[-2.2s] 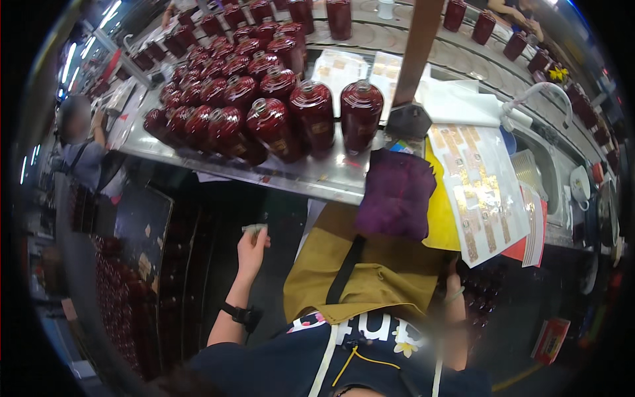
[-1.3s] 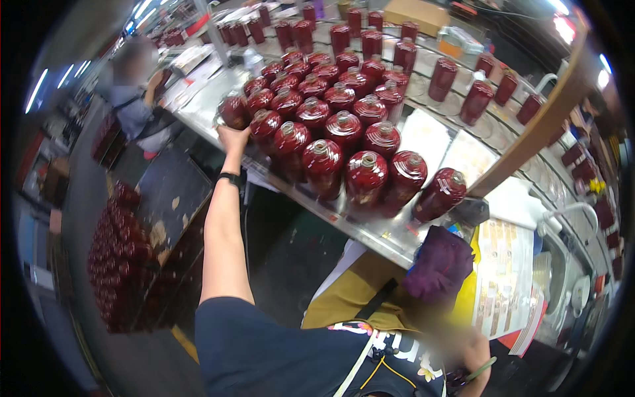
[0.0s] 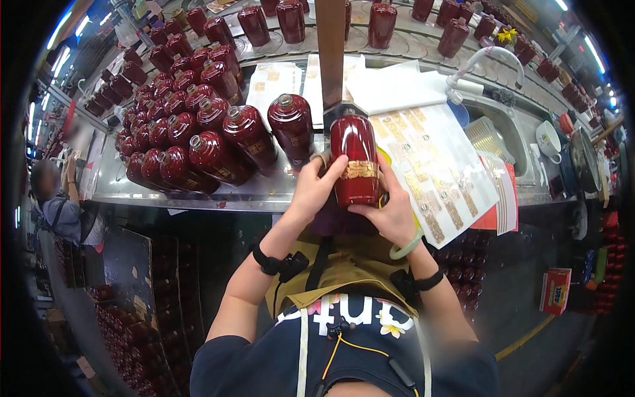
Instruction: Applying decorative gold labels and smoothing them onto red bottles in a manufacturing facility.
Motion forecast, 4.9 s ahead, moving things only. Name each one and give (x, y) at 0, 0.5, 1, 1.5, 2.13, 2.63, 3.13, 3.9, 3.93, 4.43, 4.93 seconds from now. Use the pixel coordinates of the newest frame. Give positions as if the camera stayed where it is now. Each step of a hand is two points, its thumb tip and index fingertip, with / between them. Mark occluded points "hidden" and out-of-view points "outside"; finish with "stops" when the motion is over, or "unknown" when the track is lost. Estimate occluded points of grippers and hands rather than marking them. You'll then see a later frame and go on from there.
thin gold strip: hidden hidden hidden hidden (376, 209) (346, 215) (352, 204) (351, 210) (351, 210) (350, 205) (349, 205)
left hand: (342, 157)/(343, 161) (352, 211)/(323, 154) (345, 207)/(321, 153) (348, 204)/(317, 160) (334, 208)/(321, 165) (336, 215)/(330, 190) (338, 207)/(328, 183) (338, 213)/(334, 197) (339, 212)/(334, 196) (337, 201)/(319, 175) (336, 201)/(320, 176)
right hand: (350, 208)/(378, 153) (435, 186)/(436, 177) (495, 164)/(497, 163) (514, 154)/(515, 158) (365, 210)/(368, 209) (349, 214)/(362, 201) (364, 209)/(369, 205) (359, 213)/(365, 208) (360, 212)/(366, 208) (359, 204)/(365, 204) (359, 205)/(366, 205)

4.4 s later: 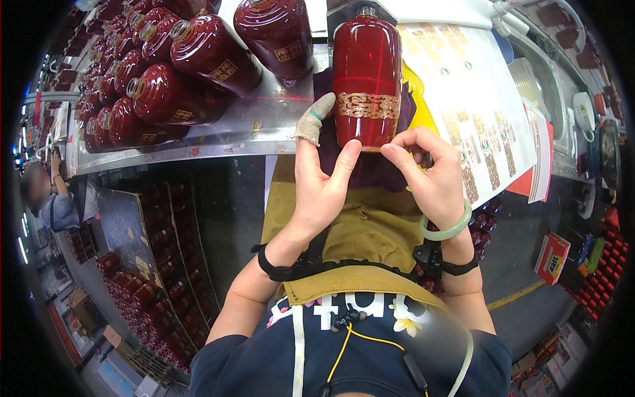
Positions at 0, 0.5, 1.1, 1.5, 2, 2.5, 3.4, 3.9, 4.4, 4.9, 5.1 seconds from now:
thin gold strip: (371, 149) (369, 149) (371, 149) (367, 149) (381, 149) (377, 149) (390, 150) (379, 152) stops
left hand: (353, 143)/(326, 102) (351, 141)/(328, 103) (357, 141)/(328, 101) (343, 156)/(328, 127) (351, 153)/(357, 146) (353, 144)/(351, 141) (356, 151)/(369, 138) (347, 147)/(348, 134) (358, 146)/(357, 134) (355, 153)/(361, 145) (359, 146)/(365, 135)
right hand: (385, 150)/(393, 150) (385, 150)/(393, 150) (386, 151)/(396, 150) (386, 149)/(395, 150) (400, 153)/(404, 150) (399, 152)/(404, 152) (407, 152)/(410, 152) (404, 156)/(409, 154) (401, 151)/(406, 151) stops

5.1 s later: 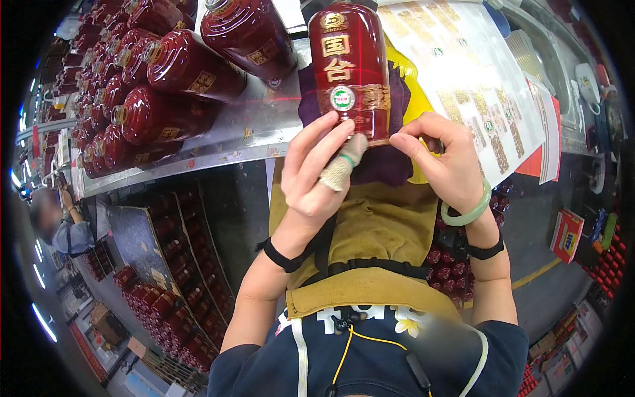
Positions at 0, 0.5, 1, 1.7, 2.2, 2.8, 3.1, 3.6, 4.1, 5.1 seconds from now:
thin gold strip: (377, 142) (373, 145) (371, 145) (373, 146) (375, 143) (373, 145) (375, 143) (375, 142) (365, 144) (357, 149)
left hand: (352, 142)/(356, 130) (339, 146)/(338, 132) (348, 143)/(348, 134) (350, 142)/(351, 135) (343, 146)/(346, 130) (340, 145)/(344, 132) (348, 141)/(351, 132) (341, 145)/(359, 135) (340, 146)/(340, 130) (336, 146)/(333, 129)
right hand: (395, 141)/(402, 140) (398, 148)/(406, 145) (394, 144)/(402, 142) (391, 143)/(399, 142) (391, 143)/(399, 141) (394, 144)/(401, 143) (393, 142)/(400, 140) (390, 141)/(399, 140) (383, 143)/(394, 141) (376, 134)/(382, 135)

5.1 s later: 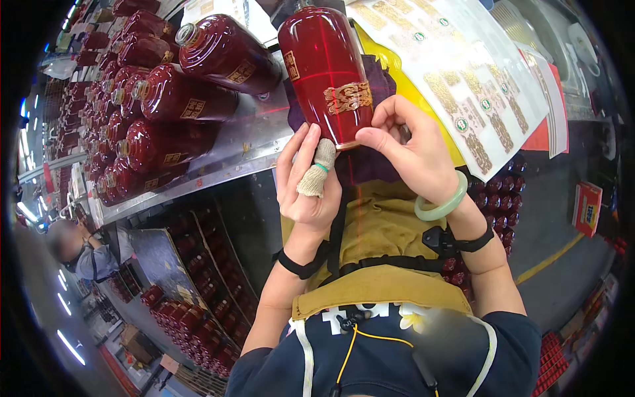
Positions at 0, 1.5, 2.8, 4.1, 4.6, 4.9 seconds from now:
red bottle with gold labels: (326, 75) (326, 73) (320, 71) (323, 73) (322, 76) (388, 146)
thin gold strip: (347, 146) (355, 139) (343, 141) (342, 139) (340, 141) (375, 246)
small dark scraper card: (403, 133) (406, 130) (376, 157) (393, 156) (418, 131) (568, 103)
left hand: (328, 146)/(319, 130) (328, 144)/(316, 126) (334, 136)/(315, 97) (320, 142)/(295, 105) (279, 46)/(293, 42) (383, 108)/(398, 94)
right hand: (363, 128)/(371, 129) (366, 124)/(368, 125) (379, 126)/(379, 123) (393, 125)/(395, 124) (422, 108)/(414, 98) (548, 82)/(511, 53)

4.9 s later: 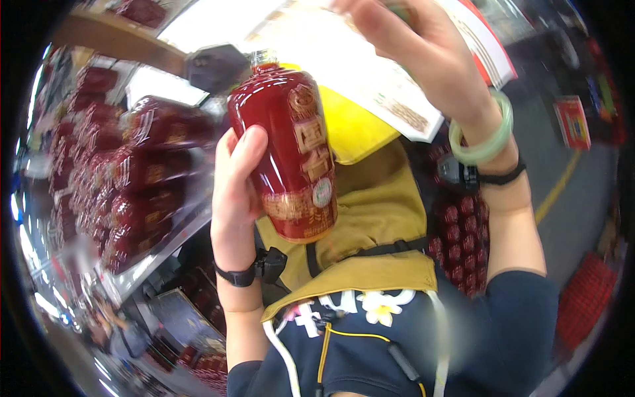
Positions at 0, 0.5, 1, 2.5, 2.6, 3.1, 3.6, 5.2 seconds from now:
red bottle with gold labels: (286, 151) (507, 201) (432, 204) hidden hidden hidden hidden hidden
small dark scraper card: (399, 14) (570, 209) hidden hidden hidden hidden hidden hidden
red bottle with gold labels: hidden hidden hidden hidden hidden hidden (170, 272) (238, 120)
left hand: (255, 125)/(286, 105) (487, 257)/(502, 162) (347, 178)/(358, 153) (112, 153)/(115, 138) (129, 93)/(137, 76) (115, 96)/(132, 60) (128, 305)/(127, 226) (270, 165)/(217, 143)
right hand: (342, 16)/(323, 19) (544, 195)/(544, 188) (438, 207)/(440, 209) (460, 162)/(460, 159) (460, 161)/(458, 160) (478, 146)/(478, 144) (285, 247)/(230, 203) (452, 16)/(453, 6)

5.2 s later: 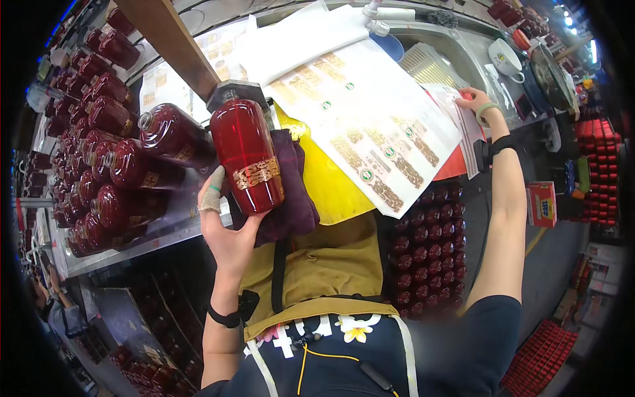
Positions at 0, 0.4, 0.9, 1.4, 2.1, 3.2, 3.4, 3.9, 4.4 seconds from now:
small dark scraper card: hidden hidden hidden hidden (317, 191) (319, 194) (319, 195) (316, 195) (331, 191)
thin gold strip: hidden (467, 109) (407, 117) (268, 202) (274, 201) (277, 201) (276, 201) (273, 202) (282, 199)
right hand: (455, 102)/(459, 91) (464, 92)/(462, 89) (419, 128)/(408, 119) (301, 203)/(274, 197) (285, 199)/(298, 195) (284, 198)/(297, 197) (284, 198)/(296, 198) (282, 198)/(296, 198) (295, 197)/(304, 192)

